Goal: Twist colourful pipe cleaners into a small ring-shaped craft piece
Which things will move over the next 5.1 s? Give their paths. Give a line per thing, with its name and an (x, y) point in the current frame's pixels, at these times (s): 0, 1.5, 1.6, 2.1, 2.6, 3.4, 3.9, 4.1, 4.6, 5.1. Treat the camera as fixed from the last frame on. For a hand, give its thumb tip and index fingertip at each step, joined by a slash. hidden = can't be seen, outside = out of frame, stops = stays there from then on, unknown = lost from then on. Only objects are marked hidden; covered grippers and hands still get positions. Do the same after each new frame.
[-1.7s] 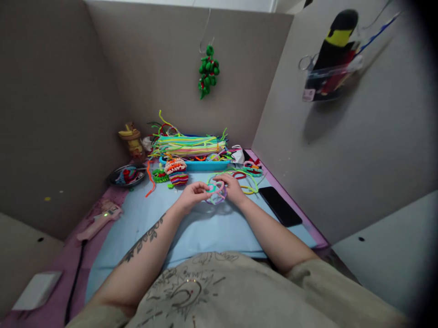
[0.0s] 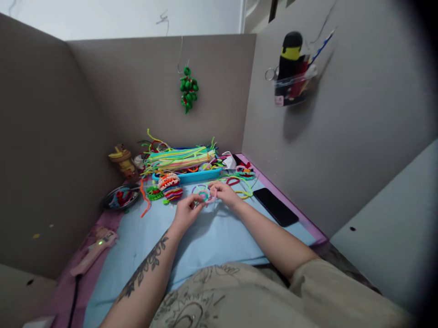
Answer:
pink, teal and purple pipe cleaner ring: (204, 195) (191, 190) (188, 189) (198, 193) (198, 194) (199, 194) (196, 194) (199, 196) (203, 200) (206, 205)
left hand: (205, 204)/(203, 202) (194, 196)/(191, 194) (192, 194)/(188, 193) (201, 199)/(197, 197) (201, 201)/(198, 199) (200, 198)/(197, 198) (196, 195)/(190, 194) (199, 197)/(190, 195) (202, 200)/(195, 197) (207, 206)/(201, 200)
right hand: (210, 193)/(211, 195) (201, 214)/(201, 215) (202, 223)/(202, 224) (204, 195)/(205, 194) (204, 195)/(205, 195) (206, 197)/(204, 193) (201, 208)/(198, 212) (207, 194)/(205, 196) (206, 194)/(207, 195) (205, 196)/(209, 201)

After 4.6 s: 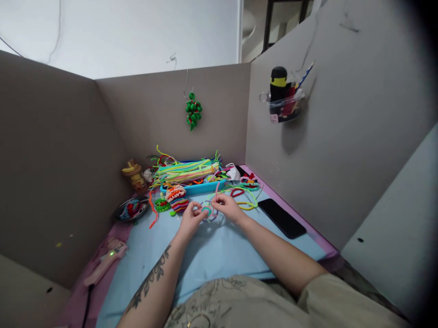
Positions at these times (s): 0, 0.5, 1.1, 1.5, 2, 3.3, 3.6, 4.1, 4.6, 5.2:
left hand: (208, 211)/(201, 208) (213, 216)/(207, 211) (207, 211)/(204, 210) (208, 212)/(206, 208) (208, 212)/(206, 208) (209, 214)/(209, 210) (209, 215)/(211, 212) (210, 214)/(210, 211) (207, 212)/(207, 209) (208, 210)/(205, 207)
right hand: (212, 204)/(213, 206) (211, 207)/(215, 212) (217, 196)/(214, 202) (214, 199)/(212, 204) (214, 199)/(211, 201) (216, 202)/(214, 203) (217, 207)/(216, 207) (216, 203)/(216, 203) (212, 208)/(212, 204) (210, 208)/(211, 209)

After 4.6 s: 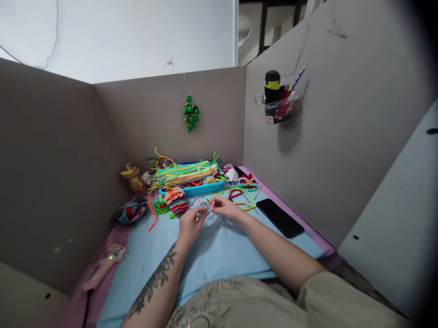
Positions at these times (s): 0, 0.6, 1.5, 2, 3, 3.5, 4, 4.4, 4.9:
left hand: (206, 214)/(206, 210) (207, 212)/(204, 209) (207, 215)/(208, 211) (207, 214)/(206, 211) (204, 210)/(202, 209) (205, 209)/(202, 201) (203, 209)/(202, 206) (207, 212)/(206, 209) (201, 208)/(199, 203)

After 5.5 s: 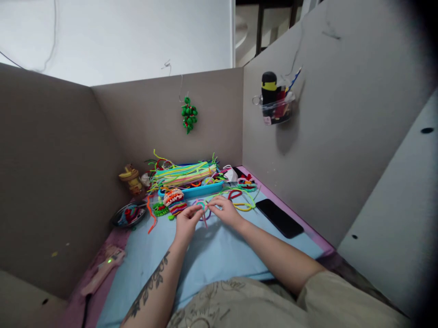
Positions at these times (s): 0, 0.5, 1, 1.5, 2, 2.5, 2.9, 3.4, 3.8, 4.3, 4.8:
pink, teal and purple pipe cleaner ring: (201, 210) (204, 209) (199, 207) (201, 208) (204, 210) (207, 212) (209, 215) (206, 205) (203, 206) (206, 202) (201, 203)
left hand: (203, 212)/(202, 207) (206, 214)/(205, 211) (200, 210)/(200, 206) (202, 210)/(200, 207) (206, 215)/(205, 212) (208, 218)/(208, 215) (208, 218)/(208, 215) (204, 212)/(204, 211) (202, 210)/(201, 217) (205, 213)/(201, 211) (204, 211)/(197, 213)
right hand: (208, 207)/(206, 208) (208, 209)/(209, 214) (204, 218)/(202, 218) (206, 211)/(206, 207) (208, 208)/(211, 211) (211, 205)/(211, 207) (208, 208)/(212, 212) (211, 203)/(213, 207) (208, 207)/(208, 208) (211, 203)/(215, 206) (207, 208)/(209, 207)

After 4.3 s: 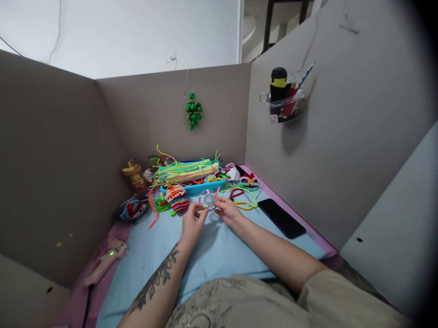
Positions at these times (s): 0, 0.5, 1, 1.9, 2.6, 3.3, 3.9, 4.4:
pink, teal and purple pipe cleaner ring: (209, 200) (203, 200) (203, 200) (203, 200) (202, 201) (200, 200) (204, 201) (207, 199)
left hand: (207, 210)/(204, 208) (206, 208)/(200, 210) (208, 209)/(199, 211) (207, 208)/(198, 211) (207, 209)/(195, 213) (203, 206)/(195, 211) (208, 208)/(200, 211) (208, 210)/(202, 210)
right hand: (214, 200)/(217, 203) (209, 205)/(211, 204) (204, 212)/(202, 210) (205, 212)/(203, 215) (203, 214)/(202, 218) (209, 210)/(208, 204) (211, 204)/(209, 203) (212, 200)/(213, 203)

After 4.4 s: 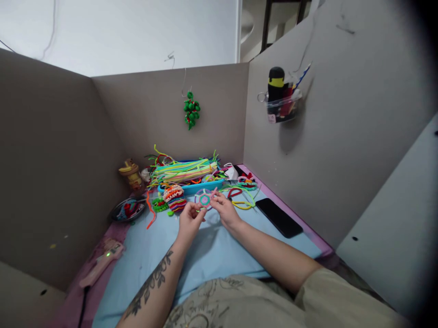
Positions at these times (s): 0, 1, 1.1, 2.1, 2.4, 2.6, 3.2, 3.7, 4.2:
right hand: (210, 201)/(210, 204) (215, 199)/(211, 199) (215, 200)/(210, 201) (211, 207)/(210, 208) (208, 217)/(208, 208) (205, 217)/(207, 209) (207, 210)/(209, 208) (200, 220)/(202, 223) (207, 205)/(207, 206)

